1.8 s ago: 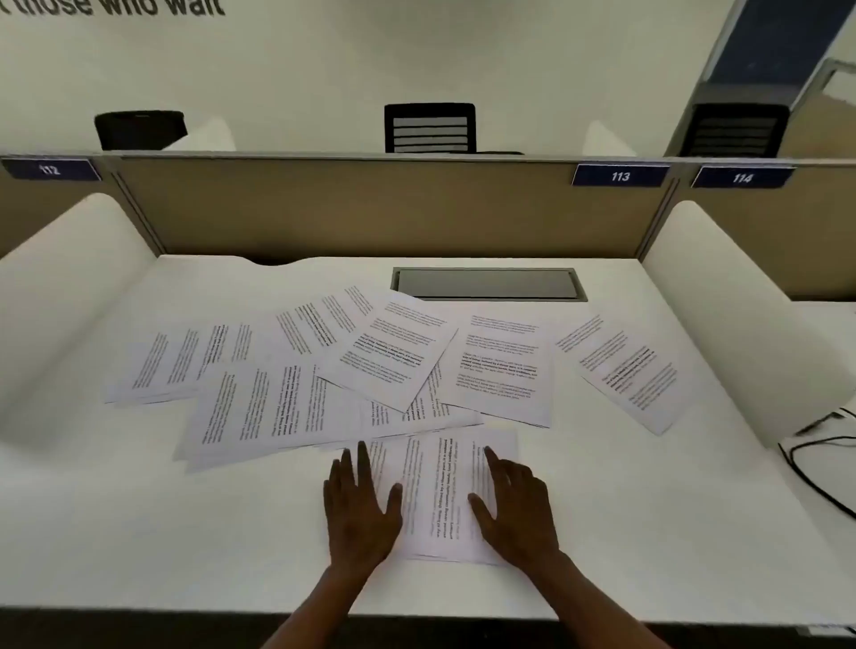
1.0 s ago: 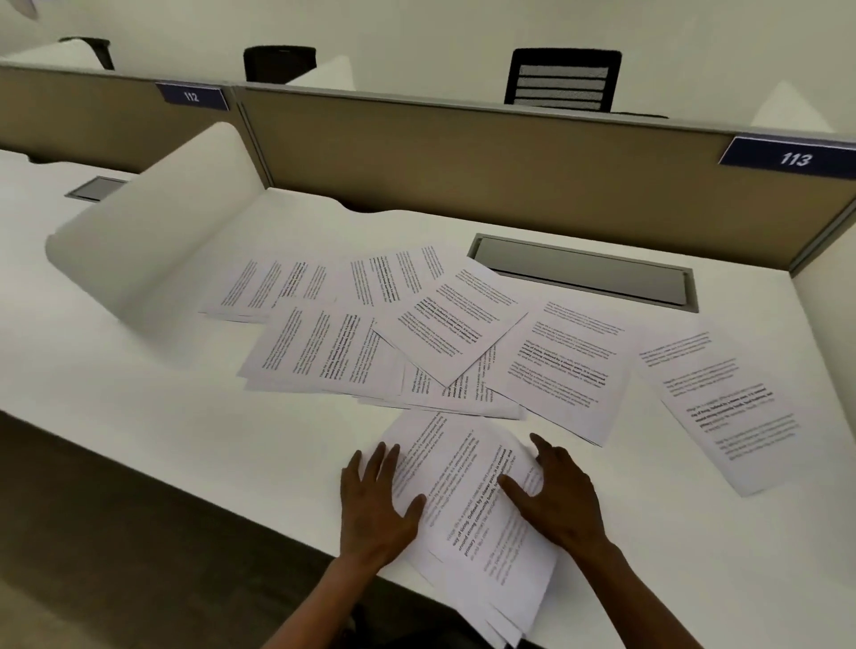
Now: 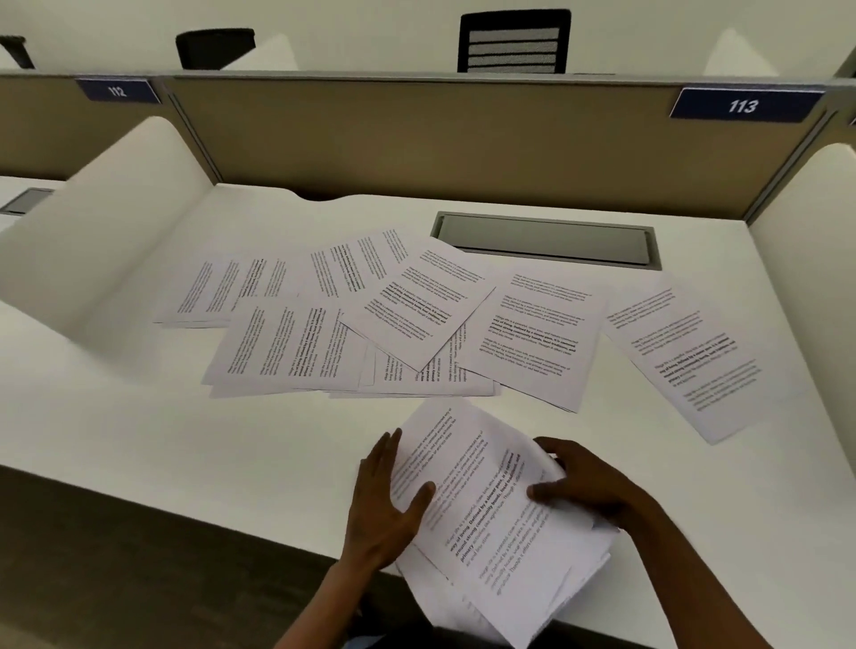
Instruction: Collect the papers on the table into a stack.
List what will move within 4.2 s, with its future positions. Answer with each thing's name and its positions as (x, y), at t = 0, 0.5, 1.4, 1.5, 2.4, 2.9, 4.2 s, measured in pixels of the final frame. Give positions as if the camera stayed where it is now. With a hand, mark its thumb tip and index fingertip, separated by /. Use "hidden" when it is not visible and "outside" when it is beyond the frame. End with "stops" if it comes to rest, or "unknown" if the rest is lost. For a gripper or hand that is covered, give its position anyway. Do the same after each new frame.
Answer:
stack of printed papers: (487, 515) (516, 446) (516, 466) (515, 459) (484, 460) stops
printed paper sheet: (687, 359) (687, 359) (693, 369) (686, 381) (532, 441) (515, 465) (515, 465)
printed paper sheet: (535, 333) (535, 333) (535, 333) (535, 333) (535, 333) (547, 322) (697, 385)
left hand: (432, 483)/(394, 429) (459, 449)/(452, 427) (465, 448)/(431, 399) (466, 448)/(432, 401) (465, 470)/(450, 431) (448, 478)/(439, 430) (456, 467)/(447, 415)
right hand: (523, 493)/(518, 452) (568, 452)/(574, 428) (661, 428)/(683, 403) (655, 433)/(666, 413) (528, 413)/(533, 406) (575, 359)/(575, 338) (610, 446)/(662, 398)

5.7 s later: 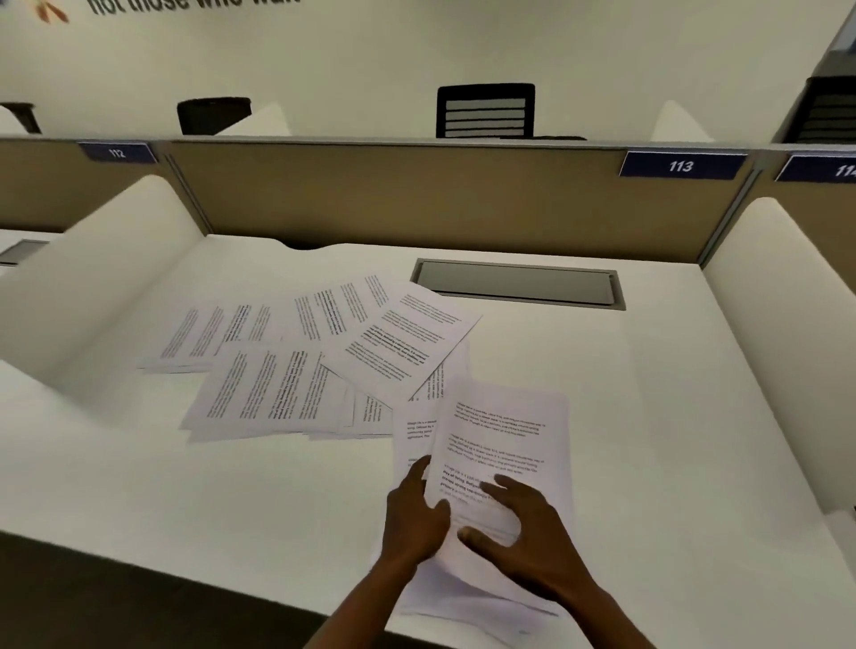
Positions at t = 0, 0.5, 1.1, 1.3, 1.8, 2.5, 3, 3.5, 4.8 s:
stack of printed papers: (461, 542) (490, 503) (509, 499) (533, 497) (548, 494) stops
printed paper sheet: (499, 482) (501, 483) (513, 485) (537, 483) (543, 484) (543, 484) (543, 484) hidden hidden
printed paper sheet: (401, 344) (401, 344) (401, 344) (401, 344) (405, 340) (407, 336) (407, 334) (546, 434) (529, 448)
left hand: (458, 492)/(444, 455) (464, 489)/(409, 453) (484, 482)/(437, 441) (505, 492)/(464, 438) (423, 397)/(408, 375) (420, 392)/(417, 360) (404, 368)/(397, 338) (560, 539)/(574, 482) (352, 438)/(337, 420)
right hand: (463, 535)/(482, 478) (494, 526)/(545, 472) (513, 547)/(562, 482) (535, 540)/(583, 482) (545, 546)/(594, 487) (570, 551)/(599, 487) (571, 529)/(608, 480) (575, 436)/(579, 424) (495, 451)/(507, 405)

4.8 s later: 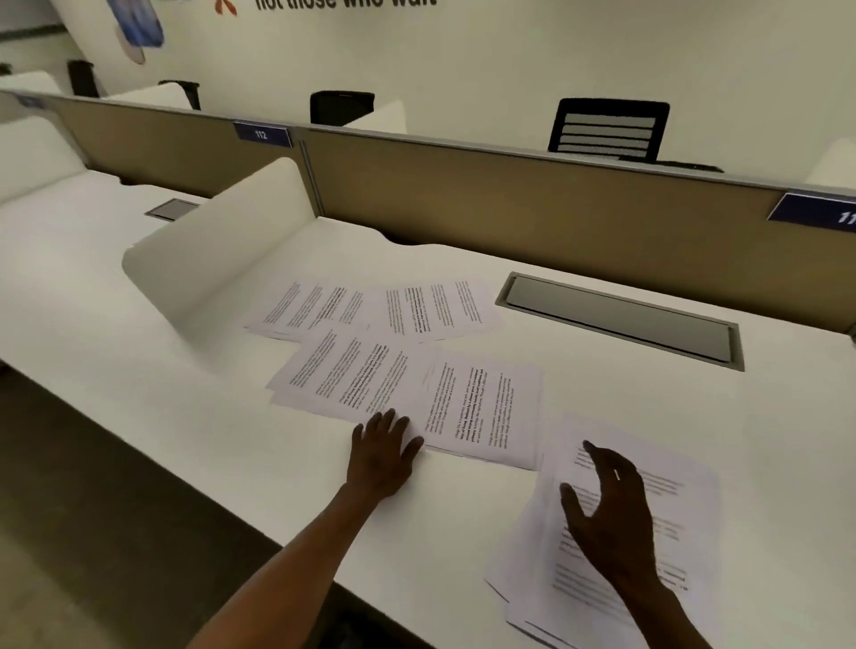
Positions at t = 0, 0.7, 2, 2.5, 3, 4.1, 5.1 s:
bunch of printed sheets: (352, 375) (328, 387) (322, 361) (453, 373) (626, 518) (598, 496) (598, 496)
bunch of printed sheets: (475, 408) (475, 408) (475, 408) (475, 408) (475, 408) (440, 421) (427, 437)
left hand: (417, 439)/(405, 418) (317, 422)/(302, 422) (318, 361)/(306, 326) (429, 374)/(435, 337) (583, 495)/(570, 434) (409, 429)/(376, 394) (372, 423)/(340, 424)
right hand: (565, 491)/(587, 446) (404, 458)/(425, 424) (365, 389)/(398, 360) (502, 398)/(509, 390) (684, 552)/(726, 518) (461, 463)/(484, 428) (434, 432)/(475, 388)

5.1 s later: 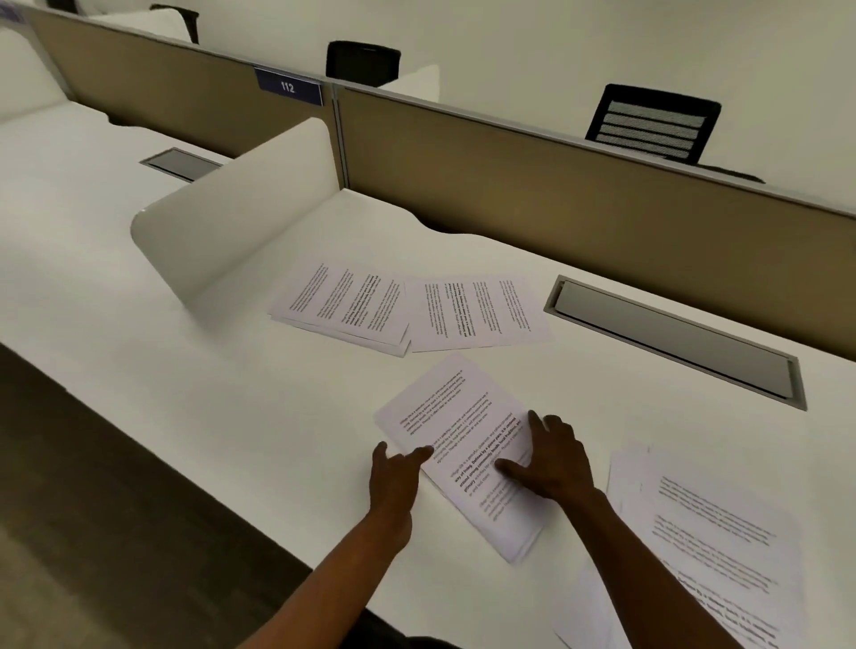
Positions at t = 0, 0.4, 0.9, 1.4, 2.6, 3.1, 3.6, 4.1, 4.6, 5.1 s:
stack of printed papers: (695, 569) (695, 569) (695, 569) (695, 569) (693, 604) (672, 587) (609, 539) (524, 489) (480, 461) (469, 452)
bunch of printed sheets: (468, 452) (477, 470) (490, 470) (589, 493) (701, 574) (678, 555) (622, 513) (531, 471) (486, 443) (469, 437)
left hand: (432, 449)/(387, 440) (426, 430)/(425, 431) (473, 438)/(447, 387) (541, 446)/(531, 402) (631, 547)/(612, 483) (628, 497)/(610, 501) (593, 480)/(569, 447) (503, 439)/(493, 422) (453, 421)/(439, 388) (446, 421)/(423, 386)
right hand: (495, 459)/(535, 410) (508, 445)/(547, 428) (516, 461)/(535, 454) (634, 477)/(649, 465) (741, 579)/(800, 610) (679, 566)/(755, 575) (625, 539)/(689, 529) (547, 493)/(597, 468) (512, 436)/(549, 407) (421, 335)/(447, 318)

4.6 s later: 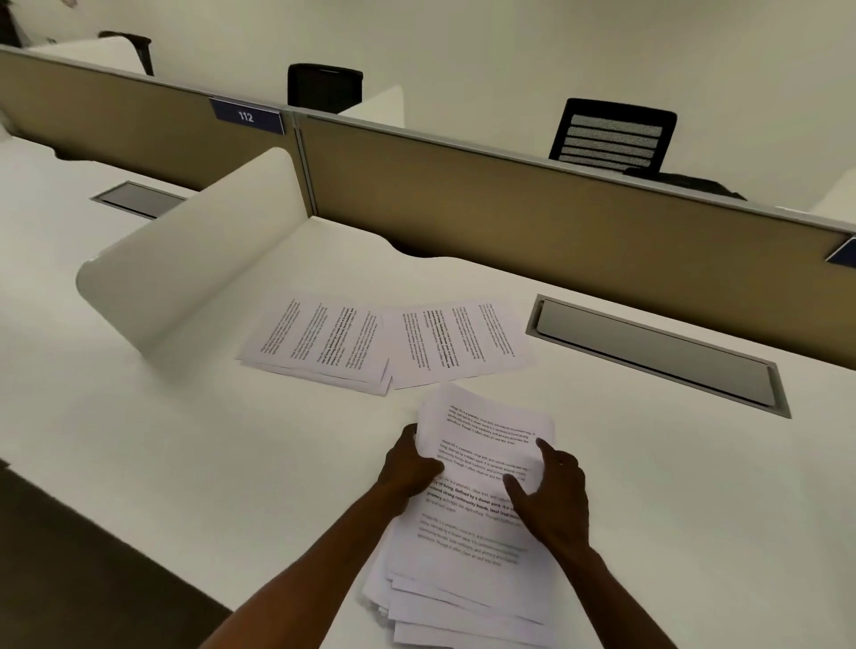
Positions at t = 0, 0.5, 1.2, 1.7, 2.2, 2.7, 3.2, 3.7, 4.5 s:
stack of printed papers: (475, 515) (463, 507) (437, 491) (419, 547) (427, 521) (436, 489) stops
bunch of printed sheets: (479, 495) (465, 500) (439, 491) hidden hidden hidden hidden hidden hidden
printed paper sheet: (456, 337) (456, 333) (444, 341) (435, 438) (433, 494) stops
bunch of printed sheets: (321, 340) (321, 340) (321, 340) (321, 340) (321, 340) (321, 335) (317, 340) (314, 336) (440, 404)
left hand: (443, 466)/(426, 429) (435, 466)/(409, 428) (398, 455)/(400, 430) (349, 412)/(387, 435) (383, 471)/(371, 423) (364, 425)/(336, 401) (325, 352)/(303, 371) (325, 342)/(304, 333) (395, 415)/(398, 375)
right hand: (506, 478)/(541, 441) (402, 374)/(428, 352) (415, 355)/(408, 336) (460, 487)/(451, 484) (472, 558)/(433, 507) (351, 383)/(355, 344) (361, 334)/(377, 310) (358, 340)/(372, 320) (478, 409)/(473, 399)

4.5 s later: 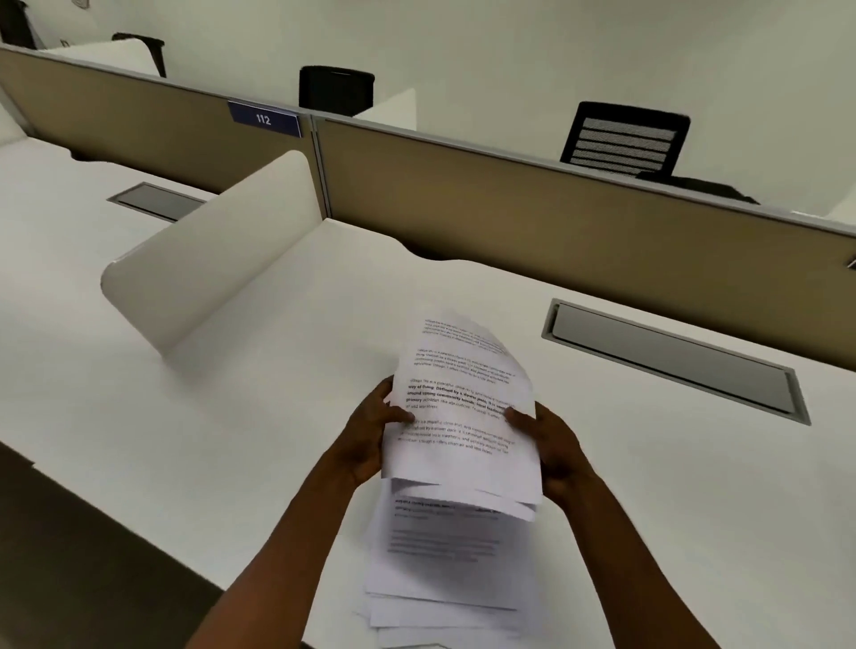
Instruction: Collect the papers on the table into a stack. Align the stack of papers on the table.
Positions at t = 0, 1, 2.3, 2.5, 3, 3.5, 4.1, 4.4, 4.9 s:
stack of printed papers: (448, 555) (454, 523) (530, 417) (526, 427) (532, 433) (532, 426) (532, 427) (527, 420) (505, 449)
bunch of printed sheets: (461, 408) (453, 492) hidden hidden hidden hidden hidden hidden hidden
left hand: (420, 419)/(421, 379) (413, 469)/(398, 472) (483, 426)/(469, 393) (475, 427)/(447, 380) (477, 422)/(460, 377) (475, 415)/(468, 384) (520, 373)/(518, 289) (462, 351)/(460, 355) (430, 419)/(426, 405)
right hand: (501, 414)/(495, 404) (494, 500)/(532, 469) (562, 445)/(564, 425) (556, 452)/(577, 424) (556, 446)/(576, 423) (550, 449)/(566, 430) (569, 420)/(562, 405) (592, 416)/(639, 345) (553, 472)/(563, 450)

